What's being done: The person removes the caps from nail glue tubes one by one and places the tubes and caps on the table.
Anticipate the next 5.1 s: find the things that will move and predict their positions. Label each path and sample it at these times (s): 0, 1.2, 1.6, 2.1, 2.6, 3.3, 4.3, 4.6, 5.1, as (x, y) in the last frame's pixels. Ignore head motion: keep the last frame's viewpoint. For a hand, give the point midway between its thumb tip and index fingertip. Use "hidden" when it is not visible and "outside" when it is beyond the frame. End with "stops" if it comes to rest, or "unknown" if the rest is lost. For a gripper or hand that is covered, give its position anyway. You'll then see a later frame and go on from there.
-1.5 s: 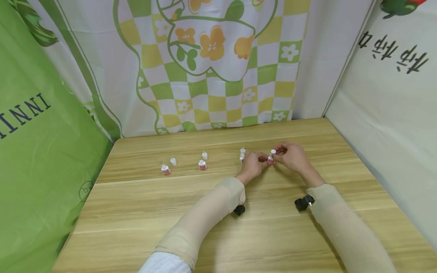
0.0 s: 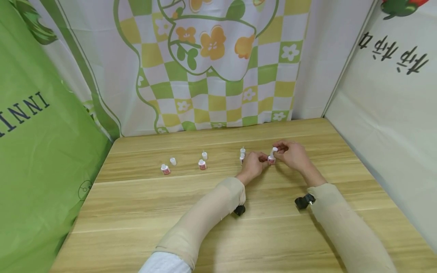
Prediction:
white nail glue brush cap: (274, 150) (279, 143) (280, 142) (281, 142) (279, 142) (278, 143) stops
left hand: (273, 160) (272, 161) (271, 161) (270, 165) (269, 166) (269, 171) (267, 173) (266, 174) (263, 175)
right hand: (276, 149) (280, 144) (281, 143) (283, 142) (282, 143) (281, 144) stops

